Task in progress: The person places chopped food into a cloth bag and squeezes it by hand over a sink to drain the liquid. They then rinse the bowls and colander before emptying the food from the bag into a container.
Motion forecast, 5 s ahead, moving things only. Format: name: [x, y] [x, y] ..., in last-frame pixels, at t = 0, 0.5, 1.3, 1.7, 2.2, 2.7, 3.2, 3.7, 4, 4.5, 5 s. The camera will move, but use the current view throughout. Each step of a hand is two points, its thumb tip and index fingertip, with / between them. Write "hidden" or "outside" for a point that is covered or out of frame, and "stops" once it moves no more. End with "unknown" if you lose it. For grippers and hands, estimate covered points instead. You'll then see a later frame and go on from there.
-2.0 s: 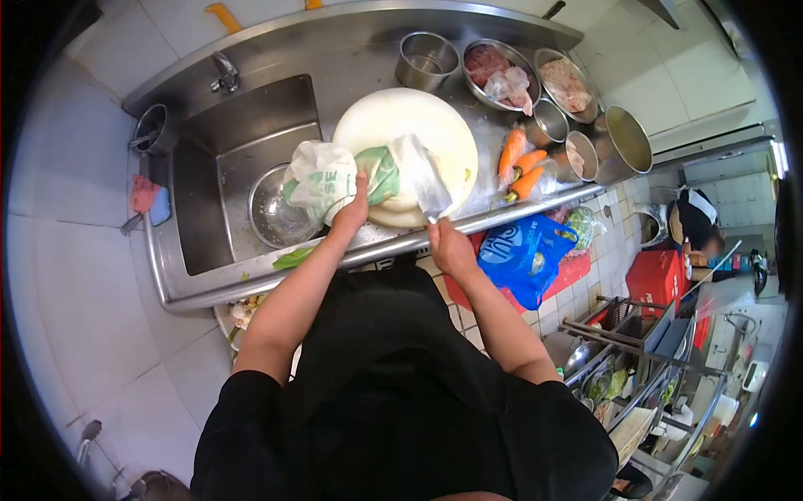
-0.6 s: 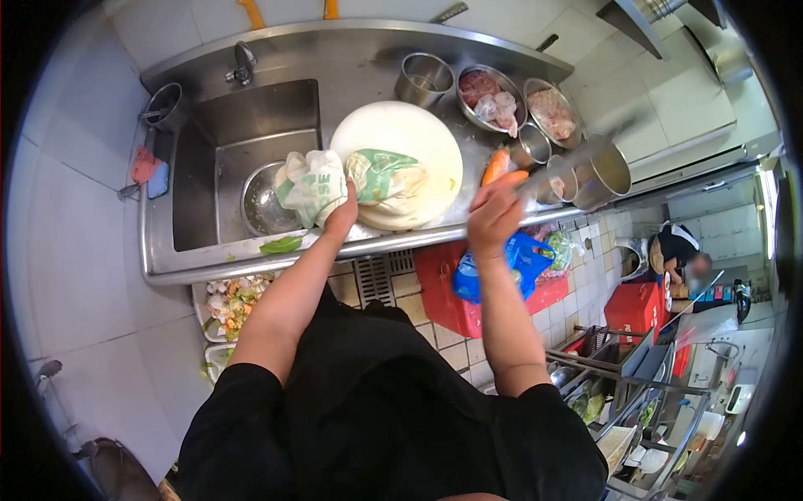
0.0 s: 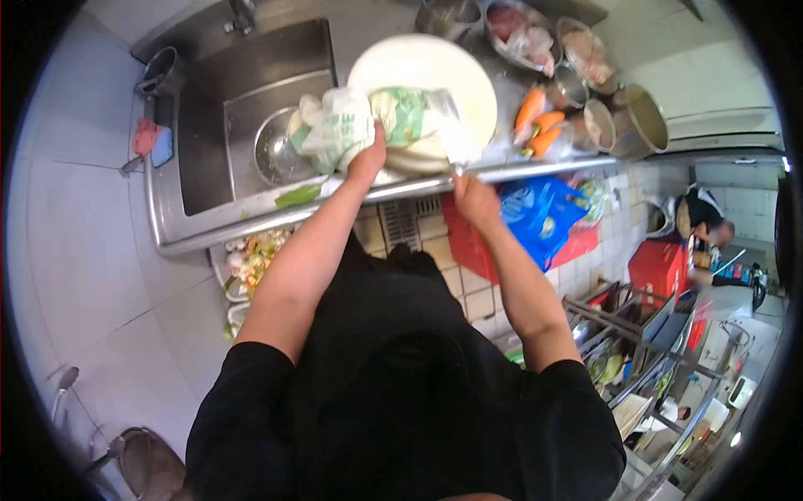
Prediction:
white and green cloth bag: [371, 123] [373, 123] [373, 125] [371, 126] [362, 125] [355, 129] [371, 74] [368, 23] [368, 29] [362, 24] outside
cleaver with wooden handle: [452, 135] [455, 126] [582, 121] [544, 96] [485, 110] [415, 140] [468, 79] stops
left hand: [379, 118]/[368, 108] [379, 120]/[373, 115] [382, 124]/[373, 119] [379, 123]/[374, 115] [365, 112]/[358, 118] [359, 119]/[355, 127] [410, 25]/[417, 55] outside outside outside outside
right hand: [453, 175]/[467, 178] [462, 157]/[471, 175] [504, 139]/[507, 146] [480, 149]/[486, 153] [445, 166]/[457, 173] [426, 175]/[438, 185] [472, 102]/[487, 105] [372, 100]/[378, 67] [381, 70]/[379, 59] [383, 28]/[364, 26] [308, 54]/[304, 9]

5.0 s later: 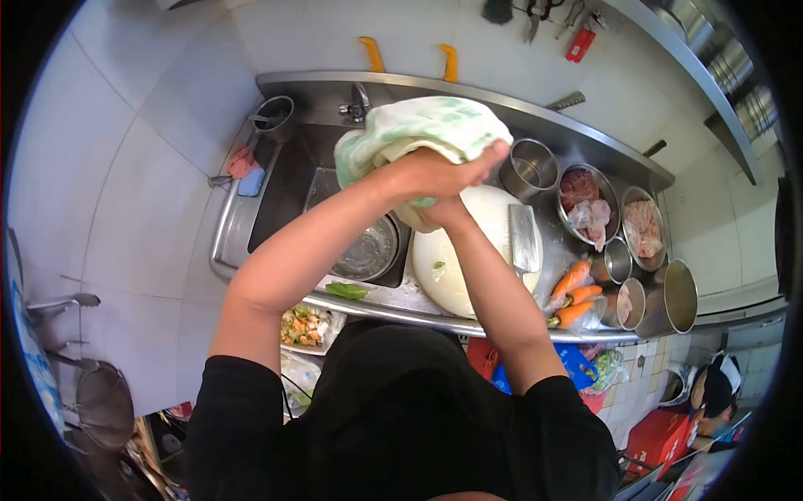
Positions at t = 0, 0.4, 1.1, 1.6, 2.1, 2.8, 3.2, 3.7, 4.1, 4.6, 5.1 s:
white and green cloth bag: [408, 140] [387, 182] [372, 171] [342, 171] [377, 177] [361, 170] [398, 187] [392, 189] [376, 194] [378, 195] [389, 211]
left hand: [503, 140]/[478, 164] [375, 161]/[412, 163] [385, 218]/[368, 163] [302, 176]/[345, 160] [379, 208]/[362, 161] [322, 188]/[377, 194] [336, 188]/[360, 165] [364, 207]/[365, 177] [363, 209]/[359, 182] [362, 204]/[358, 183] [360, 221]/[363, 201]
right hand: [393, 197]/[403, 153] [427, 112]/[424, 145] [369, 129]/[375, 128] [334, 107]/[345, 129] [395, 127]/[395, 120] [303, 204]/[297, 173] [415, 139]/[413, 139] [426, 134]/[414, 156] [418, 133]/[409, 160] [416, 138]/[406, 158] [407, 149]/[408, 145]

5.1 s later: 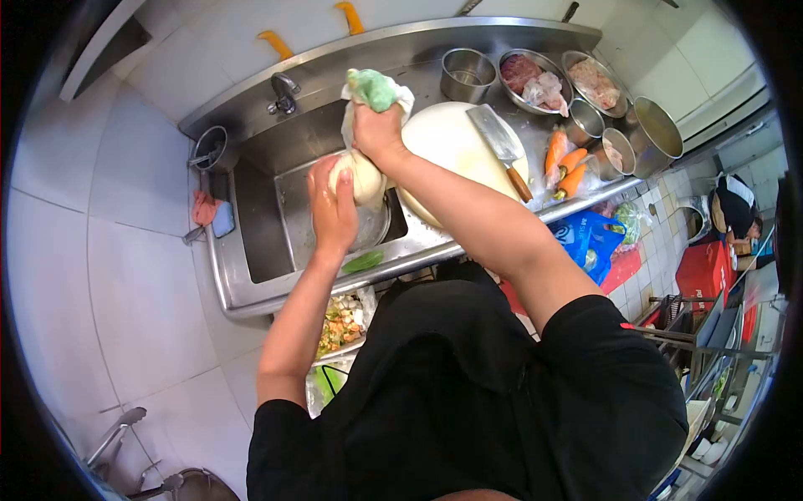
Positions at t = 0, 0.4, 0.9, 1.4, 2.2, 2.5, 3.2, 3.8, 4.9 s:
white and green cloth bag: [366, 150] [358, 174] [450, 105] [449, 164] hidden hidden [437, 215] [437, 215] [405, 208]
left hand: [344, 172]/[337, 155] [394, 164]/[379, 147] [470, 85]/[477, 90] [467, 156]/[457, 144] [523, 277]/[521, 260] [489, 270]/[482, 255] [410, 253]/[397, 248] [374, 267]/[372, 267] [376, 189]/[377, 175]
right hand: [354, 92]/[352, 90] [403, 156]/[389, 138] [517, 166]/[514, 147] [566, 254]/[570, 249] [534, 430]/[538, 429] [533, 456]/[535, 456] [533, 469]/[538, 467] [549, 429]/[556, 425] [397, 227]/[394, 180]

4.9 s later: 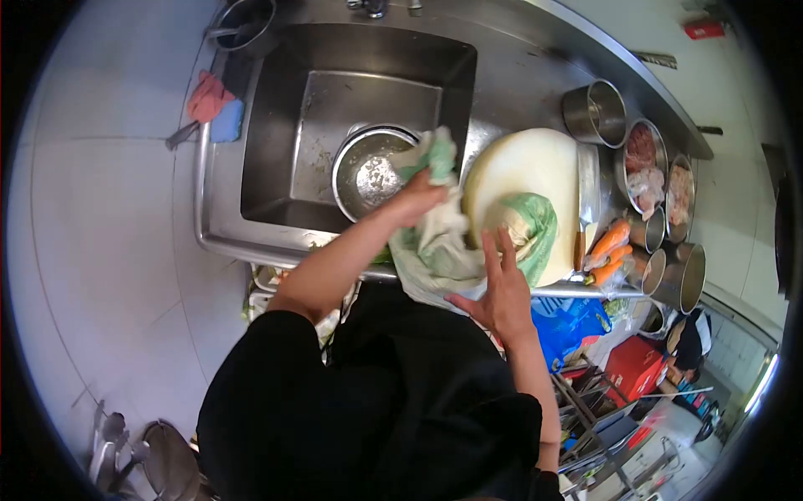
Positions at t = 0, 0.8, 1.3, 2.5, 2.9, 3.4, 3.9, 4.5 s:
white and green cloth bag: [467, 232] [541, 206] [558, 216] [541, 200] stops
steel colander: [375, 175] [375, 175] [375, 175] [348, 82] [304, 152] [338, 175] [387, 177] [387, 177]
small shallow steel bowl: hidden hidden hidden [379, 170] [390, 165] [410, 154] [446, 119] [417, 73]
left hand: [448, 192]/[454, 170] [513, 238]/[498, 186] [534, 256]/[542, 196] [314, 113]/[312, 106] [258, 174]/[254, 171] [296, 173]/[289, 171] outside outside/[362, 9]
right hand: [463, 284]/[492, 234] [575, 258]/[588, 244] [572, 303]/[595, 263] [492, 281]/[496, 270] [391, 178]/[394, 181] [430, 171]/[432, 164] [484, 126]/[494, 138] [442, 81]/[445, 87]

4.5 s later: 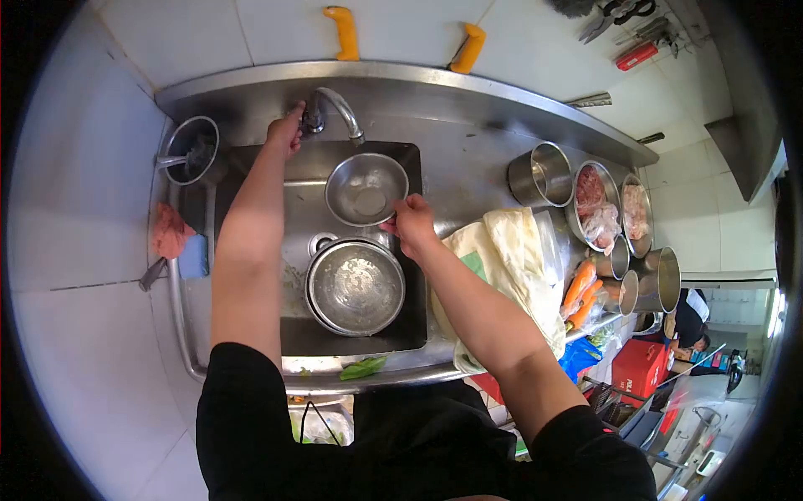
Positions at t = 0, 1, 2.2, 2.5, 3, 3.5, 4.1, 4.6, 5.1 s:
white and green cloth bag: [504, 269] [504, 269] [504, 269] [504, 269] [504, 269] [504, 269] [504, 269] [524, 305] [613, 271]
small shallow steel bowl: [366, 189] [398, 208] [576, 265] stops
large steel pot: [657, 281] [657, 281] [669, 284] [698, 299] [395, 274] [257, 219] [294, 216] stops
left hand: [304, 105]/[302, 123] [297, 116]/[287, 101] [497, 313]/[487, 278] [480, 318]/[464, 286] [318, 361]/[298, 340] [266, 435]/[256, 425] [385, 382]/[375, 355] [562, 339]/[579, 325] [744, 275]/[759, 263]
right hand: [392, 196]/[397, 202] [441, 232]/[438, 224] [667, 299]/[671, 306] [697, 331]/[704, 332] [529, 341]/[552, 290] [307, 237]/[301, 214] [410, 267]/[401, 231] [567, 364]/[584, 317] [646, 335]/[624, 303]

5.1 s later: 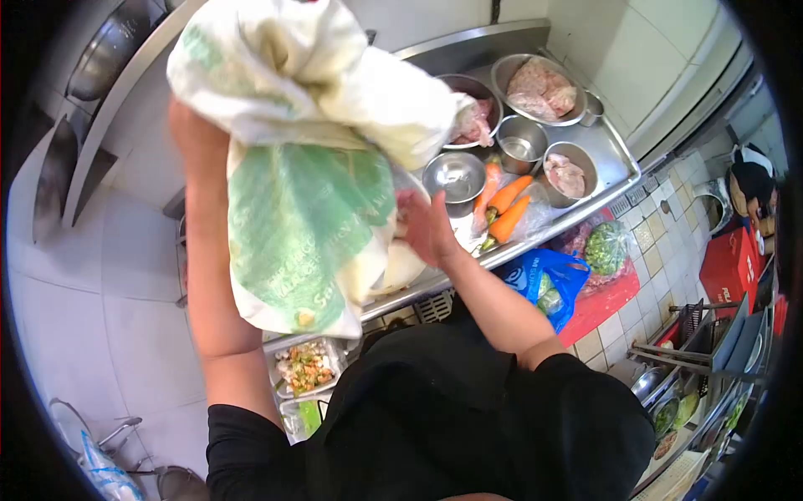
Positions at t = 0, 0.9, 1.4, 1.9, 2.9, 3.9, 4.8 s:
white and green cloth bag: [314, 163] [512, 144] [503, 135] [497, 138] [450, 164] [447, 159] [467, 134]
left hand: [233, 69]/[218, 51] [442, 99]/[449, 97] [445, 112]/[449, 117] [456, 122]/[436, 100] [414, 114]/[425, 114] [392, 122]/[399, 119] [462, 58]/[470, 55]
right hand: [439, 192]/[394, 177] [608, 115]/[574, 94] [563, 69]/[537, 64] [538, 70]/[529, 71] [486, 148]/[487, 151] [498, 120]/[495, 114] [485, 126]/[505, 90]

